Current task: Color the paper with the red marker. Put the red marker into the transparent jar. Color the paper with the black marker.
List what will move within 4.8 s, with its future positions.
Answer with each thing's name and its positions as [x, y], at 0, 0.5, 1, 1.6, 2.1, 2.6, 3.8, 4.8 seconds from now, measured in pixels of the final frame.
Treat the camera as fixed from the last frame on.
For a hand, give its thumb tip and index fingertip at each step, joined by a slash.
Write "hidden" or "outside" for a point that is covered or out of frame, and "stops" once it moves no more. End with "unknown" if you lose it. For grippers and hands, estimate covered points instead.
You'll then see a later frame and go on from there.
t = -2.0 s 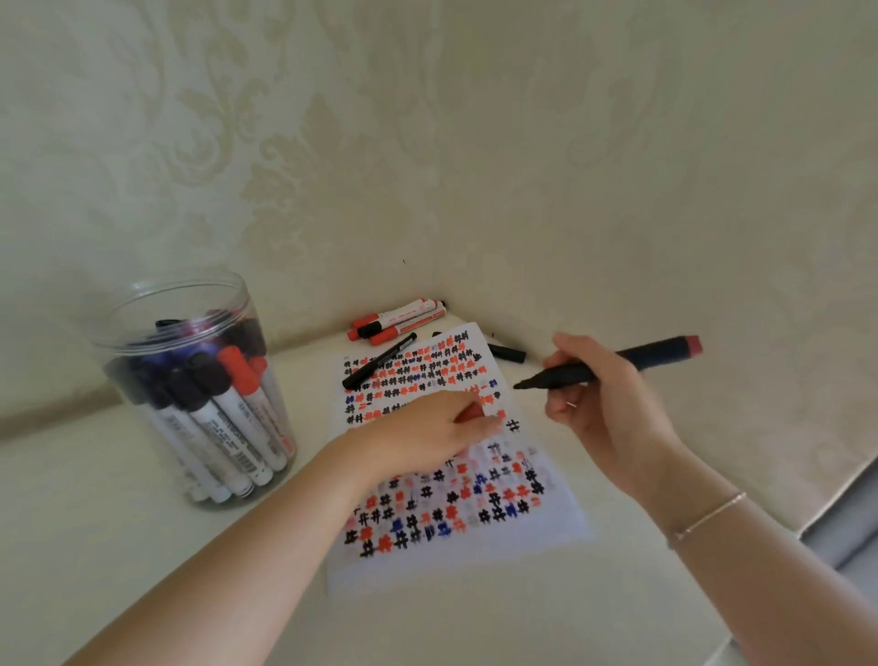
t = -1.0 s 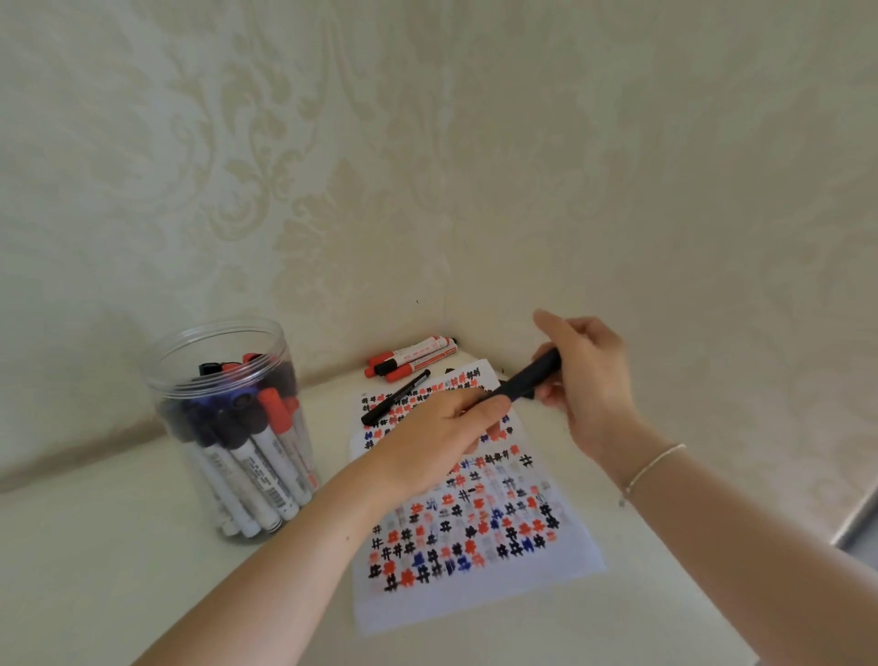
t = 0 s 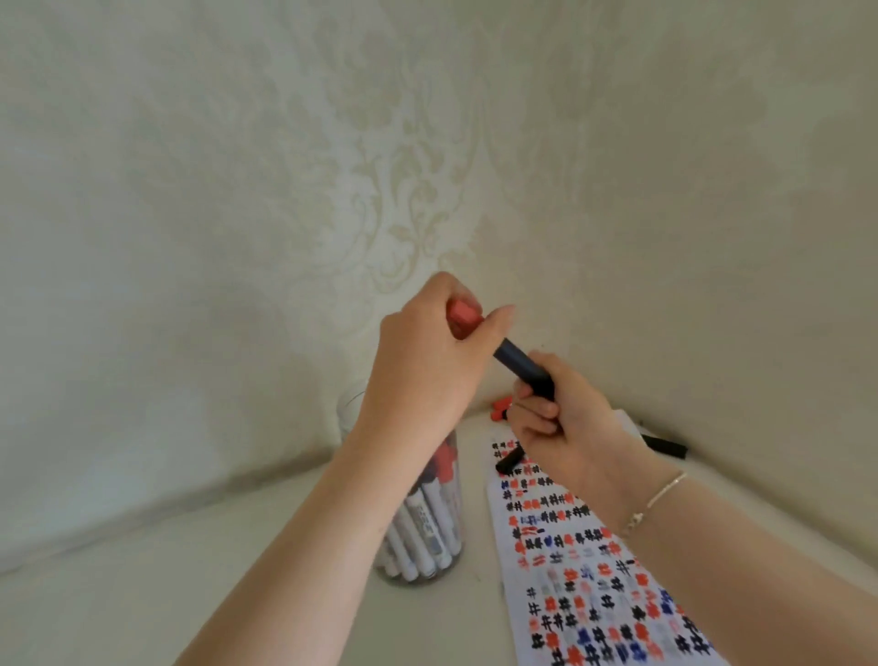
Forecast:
dark marker with red cap: [513, 357] [384, 341] [391, 365] hidden hidden hidden hidden hidden
slim black marker: [513, 459] [523, 448] [489, 423] [485, 401] [483, 412] [516, 356] [765, 507] [790, 553]
left hand: [511, 299]/[480, 310] [368, 262]/[359, 268] [400, 271]/[385, 286] [425, 354]/[403, 387] [402, 395]/[399, 398] [520, 350]/[494, 357] [646, 537]/[636, 561] [739, 609]/[678, 580]
right hand: [525, 356]/[527, 370] [535, 465]/[510, 431] [485, 426]/[487, 421] [470, 373]/[464, 371] [464, 401]/[461, 382] [531, 378]/[555, 355] [681, 487]/[703, 511] [736, 558]/[777, 577]

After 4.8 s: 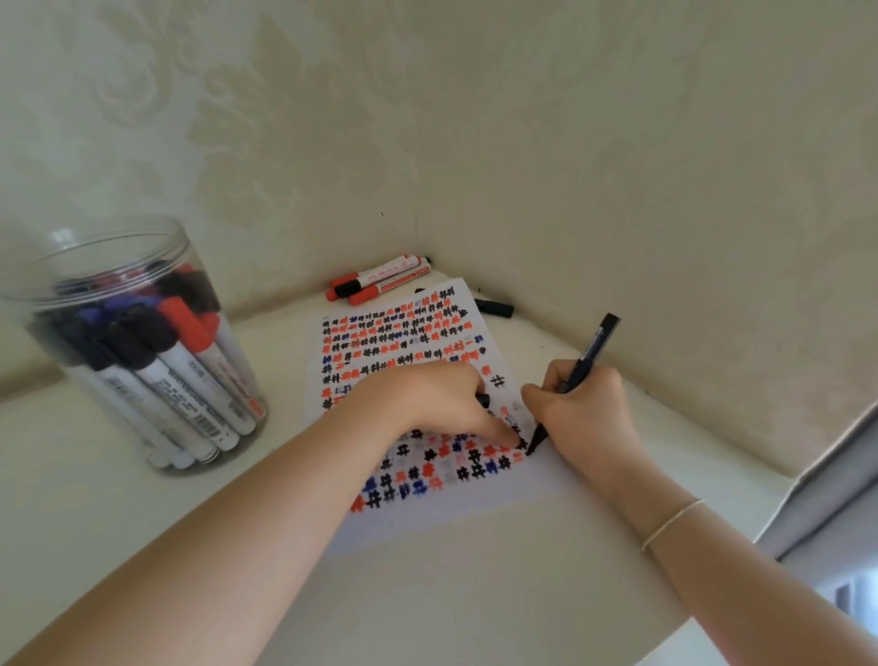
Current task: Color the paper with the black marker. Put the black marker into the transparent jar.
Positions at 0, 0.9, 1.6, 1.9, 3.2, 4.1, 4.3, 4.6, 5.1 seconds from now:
slim black marker: [573, 380] [578, 376] [559, 284] [525, 285] [199, 159] [87, 198] [89, 190] [108, 223] hidden
white and red marker with black cap: [377, 275] [377, 275] [377, 275] [377, 275] [377, 275] [377, 275] [368, 262] [372, 265] [359, 254]
left hand: [529, 437]/[481, 422] [528, 433]/[480, 425] [468, 345]/[481, 344] [454, 347]/[471, 339] [124, 77]/[126, 113] [116, 139]/[116, 93] [113, 135]/[127, 92] [132, 212]/[137, 211] [117, 175]/[176, 205]
right hand: [535, 395]/[560, 403] [535, 386]/[565, 395] [507, 248]/[507, 283] [485, 245]/[487, 275] [256, 120]/[268, 171] [370, 282]/[360, 270] [377, 278]/[367, 270] [371, 285]/[362, 276] [349, 291]/[347, 277]

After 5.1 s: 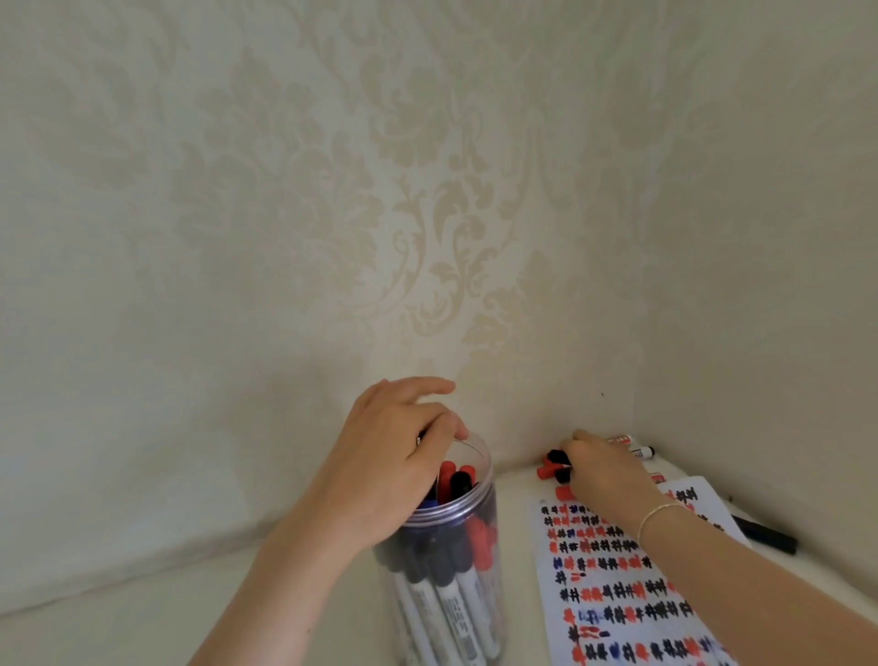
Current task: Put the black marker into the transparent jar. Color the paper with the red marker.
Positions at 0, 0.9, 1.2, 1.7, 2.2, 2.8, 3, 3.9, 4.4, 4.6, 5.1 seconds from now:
white and red marker with black cap: [593, 450] [546, 432] [630, 470] outside outside outside outside outside outside outside outside
left hand: [450, 407]/[479, 426] [480, 378]/[478, 377] [593, 435]/[564, 434] [767, 565]/[771, 594] outside outside outside outside outside outside [817, 664]/outside
right hand: [565, 475]/[560, 457] [544, 441]/[537, 427] [601, 462]/[575, 448] [660, 521]/[697, 574] [816, 589]/[846, 604] outside outside outside outside outside outside

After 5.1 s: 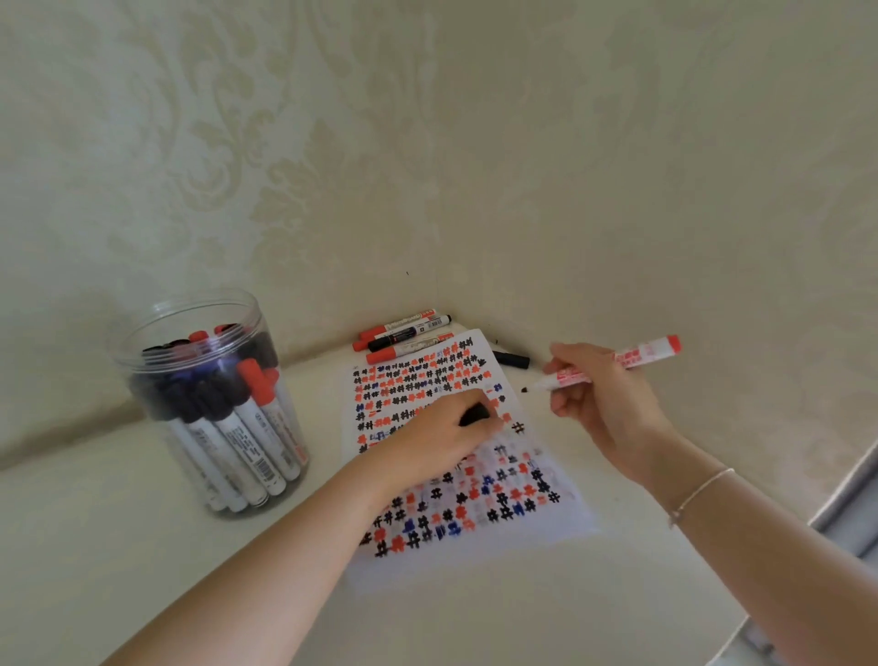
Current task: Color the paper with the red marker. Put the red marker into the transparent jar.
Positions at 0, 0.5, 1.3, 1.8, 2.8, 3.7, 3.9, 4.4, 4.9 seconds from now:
white and red marker with black cap: [604, 365] [542, 349] [436, 284] [230, 182] [199, 321] [221, 340] [227, 338] [223, 334] hidden
red-striped white marker with red cap: [410, 346] [410, 346] [410, 346] [410, 346] [404, 342] [338, 303] [337, 378] [353, 325] [322, 225]
paper with colored hash marks: [450, 460] [450, 460] [450, 460] [450, 460] [450, 460] [381, 438] [397, 449] [403, 448] [418, 457]
left hand: [506, 417]/[504, 429] [497, 413]/[494, 413] [417, 253]/[411, 327] [175, 105]/[110, 66] [232, 287]/[211, 298] [235, 305]/[199, 344] [217, 306]/[178, 329] [217, 275]/[231, 292] [313, 233]/[282, 247]
right hand: [545, 350]/[552, 368] [490, 348]/[506, 358] [463, 251]/[440, 249] [279, 216]/[267, 233] [399, 353]/[384, 330] [329, 306]/[333, 297] [324, 371]/[347, 380] [341, 321]/[343, 323] [350, 249]/[351, 220]

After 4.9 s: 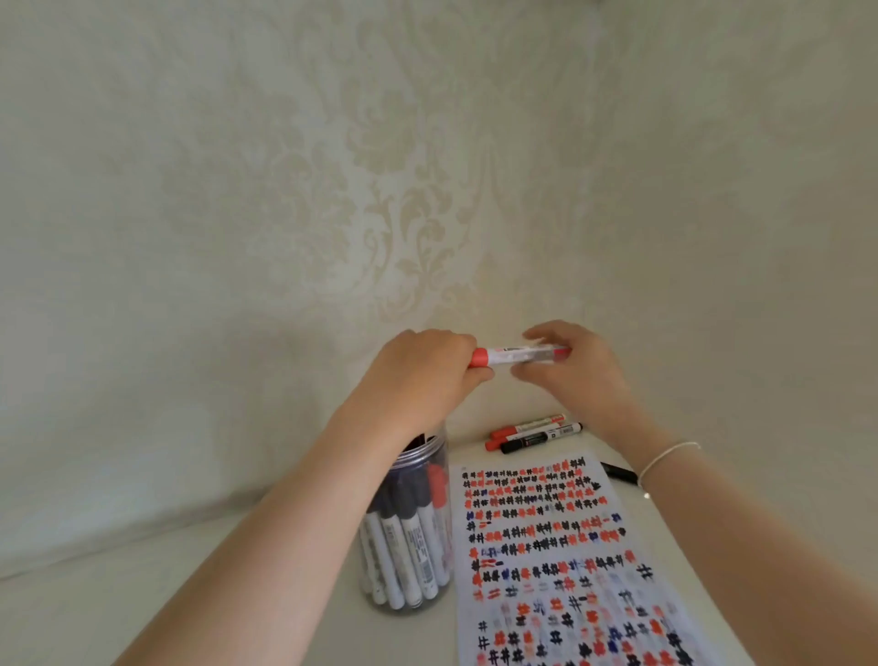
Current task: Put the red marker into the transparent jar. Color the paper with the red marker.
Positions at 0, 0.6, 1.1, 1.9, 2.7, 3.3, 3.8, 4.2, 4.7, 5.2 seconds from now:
red-striped white marker with red cap: [510, 356] [534, 355] [552, 346] [540, 387] [546, 547] [565, 523] [564, 509] [590, 505] [624, 530] [552, 618]
left hand: [499, 360]/[470, 368] [527, 375]/[531, 392] [544, 363]/[545, 441] [548, 405]/[543, 467] [536, 549]/[518, 545] [559, 557]/[537, 570] [563, 561]/[558, 604] [564, 568]/[521, 594] [483, 648]/[473, 631] [481, 664]/[441, 662]
right hand: [520, 370]/[522, 345] [491, 345]/[526, 368] [498, 335]/[539, 360] [497, 367]/[538, 391] [528, 535]/[535, 551] [540, 484]/[549, 520] [511, 529]/[533, 535] [531, 499]/[574, 525] [554, 508]/[589, 539] [505, 628]/[516, 650]

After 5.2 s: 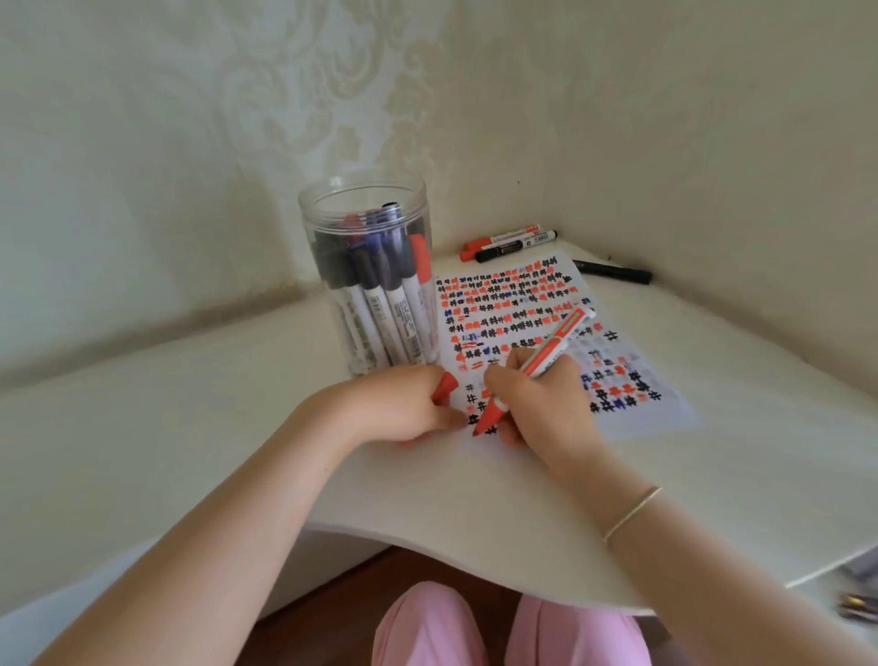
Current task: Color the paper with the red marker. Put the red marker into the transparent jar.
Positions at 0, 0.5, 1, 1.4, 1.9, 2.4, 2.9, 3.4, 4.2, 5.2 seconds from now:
red-striped white marker with red cap: [536, 367] [529, 368] [533, 371] [530, 371] [589, 298] [585, 292] [569, 262] [532, 230] [369, 67] [342, 56]
left hand: [471, 412]/[435, 411] [469, 413]/[434, 407] [468, 413]/[435, 411] [470, 412]/[436, 411] [495, 360]/[484, 374] [525, 358]/[505, 373] [533, 258]/[541, 303] [497, 159]/[455, 243] [366, 3]/outside [348, 48]/outside
right hand: [493, 379]/[506, 390] [497, 390]/[512, 397] [493, 390]/[504, 397] [494, 390]/[512, 398] [527, 272]/[540, 291] [523, 282]/[542, 305] [537, 217]/[558, 243] [523, 197]/[537, 227] [511, 271]/[509, 278] [464, 259]/[460, 245]

